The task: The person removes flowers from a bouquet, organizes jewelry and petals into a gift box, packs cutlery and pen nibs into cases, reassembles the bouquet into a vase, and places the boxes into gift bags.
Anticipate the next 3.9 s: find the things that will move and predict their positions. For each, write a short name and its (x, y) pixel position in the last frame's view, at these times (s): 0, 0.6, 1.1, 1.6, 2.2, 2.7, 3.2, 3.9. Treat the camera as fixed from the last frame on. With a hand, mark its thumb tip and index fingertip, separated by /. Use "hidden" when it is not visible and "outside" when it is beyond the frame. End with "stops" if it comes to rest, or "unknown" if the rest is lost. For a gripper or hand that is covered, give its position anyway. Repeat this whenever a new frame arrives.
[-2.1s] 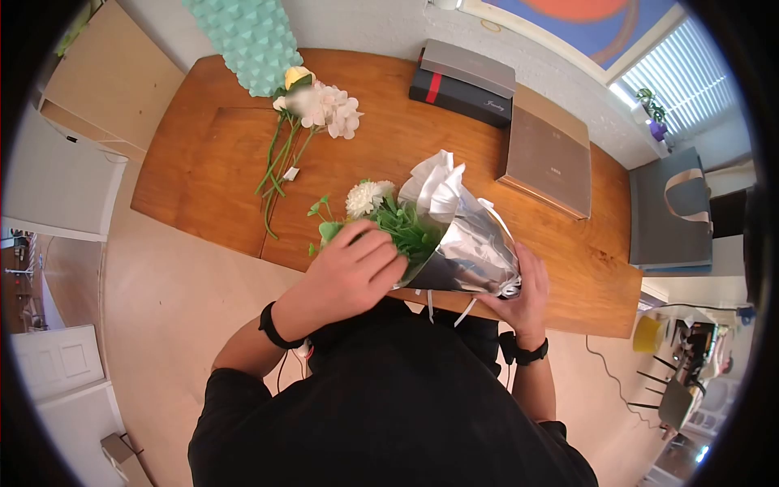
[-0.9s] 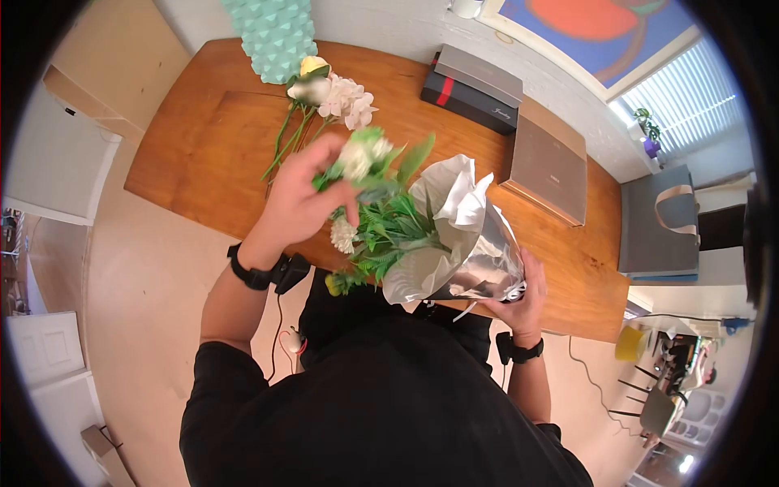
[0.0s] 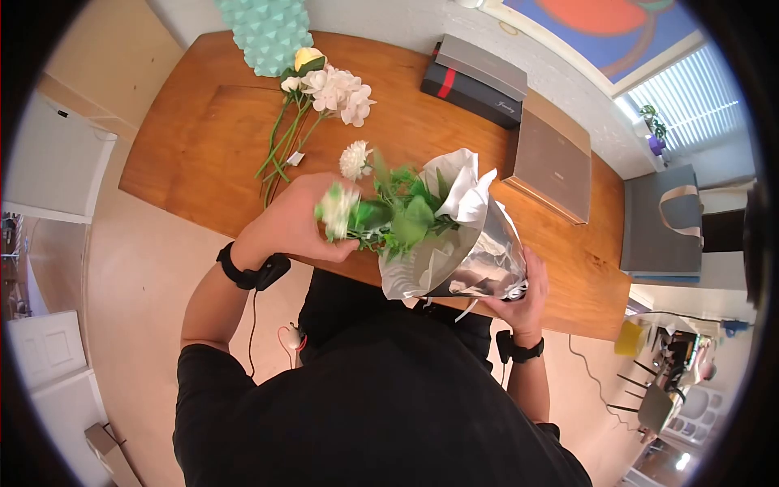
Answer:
bunch of white pompom flowers and greenery: (383, 213) (391, 225) (396, 233) (384, 225) (367, 226) (365, 220) (367, 222) (350, 232)
pale pink hydrangea stem: (341, 95) (341, 95) (341, 95) (341, 95) (341, 95) (341, 95) (330, 58) (424, 197)
left hand: (353, 238)/(362, 202) (380, 181)/(376, 186) (377, 239)/(390, 212) (363, 226)/(357, 193) (350, 242)/(357, 200) (313, 136)/(305, 128) (364, 109)/(364, 98) (396, 165)/(415, 141)

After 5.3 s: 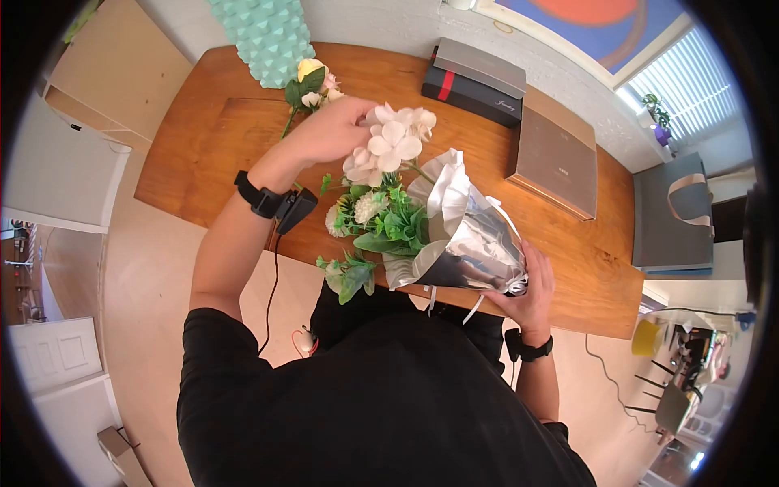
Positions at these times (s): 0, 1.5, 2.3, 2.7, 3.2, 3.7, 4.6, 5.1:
bunch of white pompom flowers and greenery: (377, 225) (379, 228) (366, 252) (365, 252) (360, 256) (373, 244) (389, 239) (383, 233)
pale pink hydrangea stem: (389, 142) (406, 165) (393, 189) (396, 187) (405, 190) (401, 187) (401, 177) (396, 174)
left hand: (385, 132)/(390, 133) (408, 150)/(390, 157) (385, 181)/(377, 182) (387, 191)/(389, 165) (382, 191)/(389, 156) (353, 242)/(360, 208) (383, 197)/(392, 174) (337, 157)/(338, 131)

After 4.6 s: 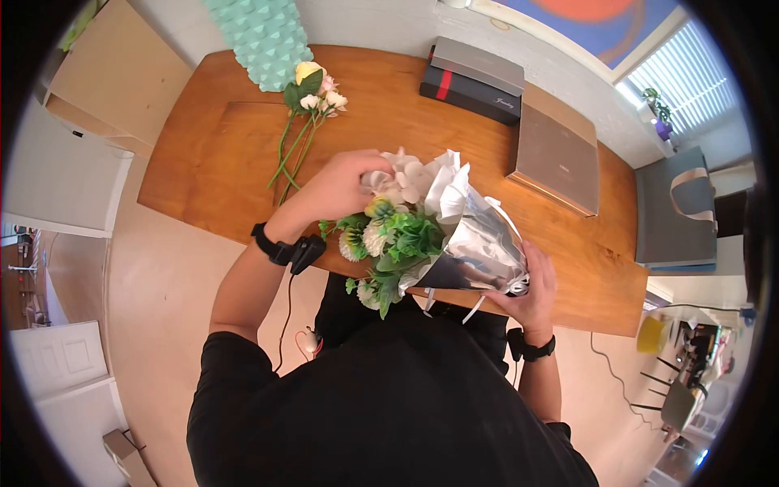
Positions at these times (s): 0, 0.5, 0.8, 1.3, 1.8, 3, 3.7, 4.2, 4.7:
pale pink hydrangea stem: (399, 178) (395, 175) (396, 174) (396, 173) (397, 172) (394, 173) (417, 170) (399, 171) (396, 184)
yellow rose with leaves: (308, 74) (308, 74) (308, 74) (308, 74) (322, 81) outside (387, 102) (384, 108) (394, 140)
sprig of small cream roses: (324, 102) (324, 102) (324, 102) (344, 93) (330, 118) stops
pink rose stem: (327, 84) (327, 84) (327, 84) (360, 63) (356, 99) stops
left hand: (382, 198)/(390, 175) (335, 159)/(335, 133) (303, 142)/(295, 137) (314, 134)/(311, 130) (294, 126)/(286, 123) (337, 88)/(335, 84) (399, 186)/(392, 156) (385, 116)/(383, 100) (393, 159)/(395, 134)

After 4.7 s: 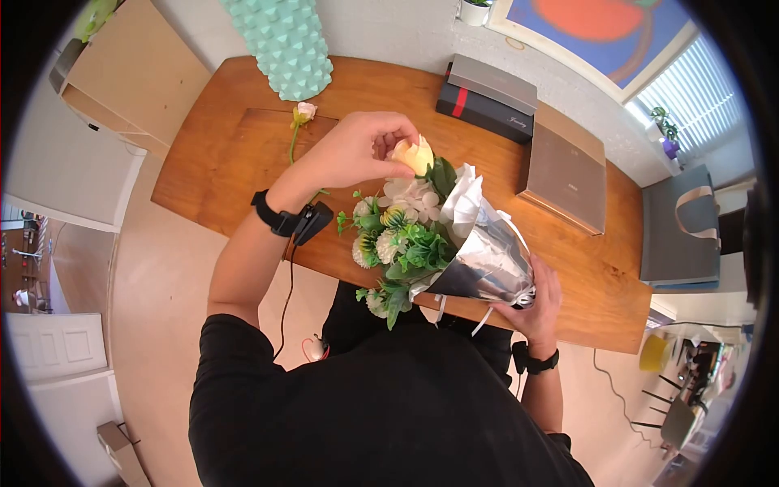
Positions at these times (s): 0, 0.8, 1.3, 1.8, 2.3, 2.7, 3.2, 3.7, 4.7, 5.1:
pale pink hydrangea stem: (411, 197) (422, 177) (421, 177) (421, 176) (420, 176) (422, 177) (421, 176) stops
yellow rose with leaves: (413, 156) (404, 208) stops
sprig of small cream roses: (357, 132) (357, 132) (365, 139) (343, 88) (269, 66) (364, 99) (348, 110) (338, 112) (317, 106) (294, 91)
left hand: (411, 174)/(414, 150) (368, 184)/(366, 185) (345, 164)/(340, 156) (338, 119)/(333, 123) (308, 69)/(320, 72) (401, 122)/(406, 129) (368, 120)/(372, 108) (354, 130)/(359, 124) (330, 116)/(331, 109) (306, 90)/(309, 84)

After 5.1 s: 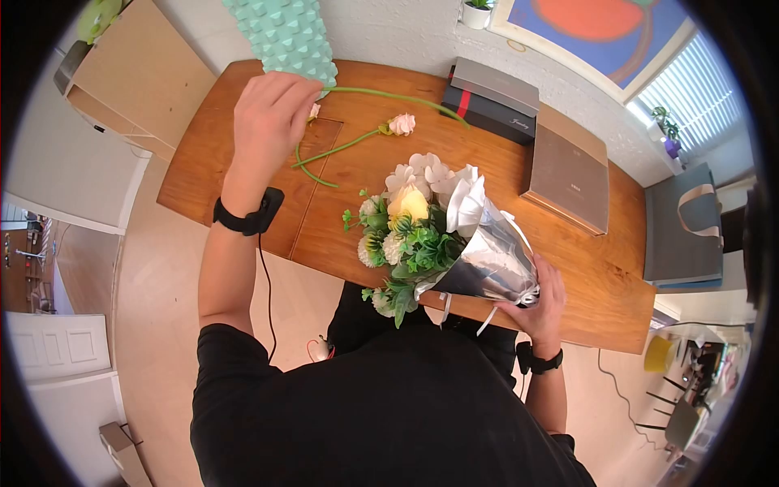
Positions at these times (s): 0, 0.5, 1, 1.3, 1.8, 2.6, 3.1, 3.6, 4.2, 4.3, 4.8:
pale pink hydrangea stem: (421, 173) (421, 172) (430, 172) (436, 172) (421, 169) (419, 169) (417, 170) (415, 171) (402, 184) stops
sprig of small cream roses: (302, 93) (349, 134) (391, 159) (412, 173) (433, 190) (434, 190) (434, 199) (435, 193) (434, 194) stops
pink rose stem: (402, 124) (402, 124) (402, 124) (402, 124) (402, 124) (305, 36) (414, 121) (423, 143) (437, 169) (434, 169) (429, 171)
left hand: (313, 93)/(316, 86) (358, 148)/(370, 143) (437, 213)/(451, 203) (411, 189)/(414, 165) (410, 163)/(416, 151) (376, 91)/(378, 91) (442, 189)/(439, 184) (416, 139)/(420, 122) (421, 165)/(426, 162) (419, 163)/(425, 160) (384, 134)/(384, 129)

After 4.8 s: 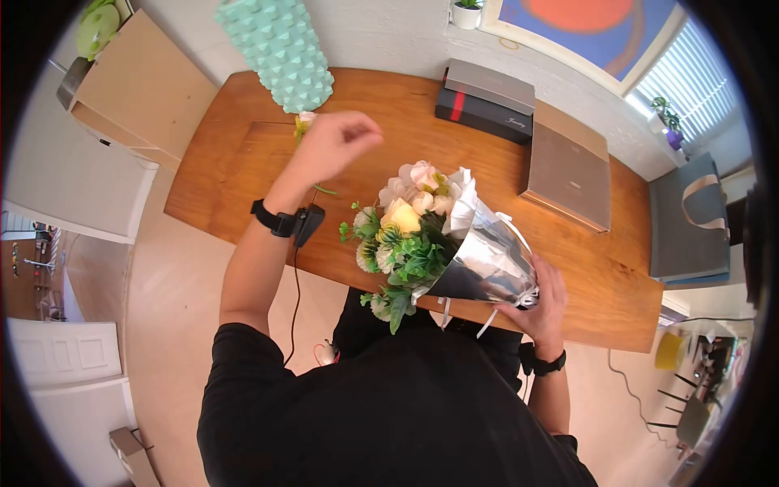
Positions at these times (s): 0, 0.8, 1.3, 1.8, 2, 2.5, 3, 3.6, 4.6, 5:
silver foil bouquet wrapper: (483, 256) (483, 255) (483, 255) (483, 254) (483, 254) (482, 252) (472, 249) (468, 238) (497, 201) (492, 195)
bunch of white pompom flowers and greenery: (396, 256) (397, 256) (397, 255) (397, 254) (398, 257) (398, 256) (394, 254) (382, 229) (440, 70) (414, 58)
pale pink hydrangea stem: (396, 189) (396, 189) (394, 191) (399, 191) hidden hidden hidden (392, 166) (566, 58) (560, 58)
yellow rose with leaves: (400, 218) (403, 217) (402, 215) (401, 215) (400, 223) (404, 220) (405, 220) (393, 186) (539, 122) (508, 113)
sprig of small cream roses: (432, 203) (435, 202) (436, 207) (435, 206) (432, 214) hidden hidden (428, 191) (549, 76) (533, 80)
pink rose stem: (424, 175) (426, 175) (426, 173) (423, 176) hidden hidden hidden (413, 156) (595, 109) (583, 118)
pink rose with curved stem: (306, 121) (299, 65) (413, 81) (436, 97) (459, 174) (449, 193) (434, 199) (431, 169) (607, 145) (600, 158)
left hand: (377, 141)/(377, 136) (305, 117)/(310, 114) (413, 139)/(414, 141) (436, 155)/(432, 154) (445, 206)/(432, 193) (446, 207)/(453, 185) (432, 211)/(442, 196) (442, 351)/(443, 333) (474, 240)/(484, 195) (475, 233)/(470, 208)
right hand: (495, 304)/(536, 254) (494, 305)/(536, 253) (494, 305)/(536, 254) (494, 303)/(536, 253) (495, 304)/(536, 254) (492, 304)/(534, 250) (490, 306)/(528, 243) (488, 297)/(525, 236) (484, 239)/(507, 221) (471, 242)/(496, 210)

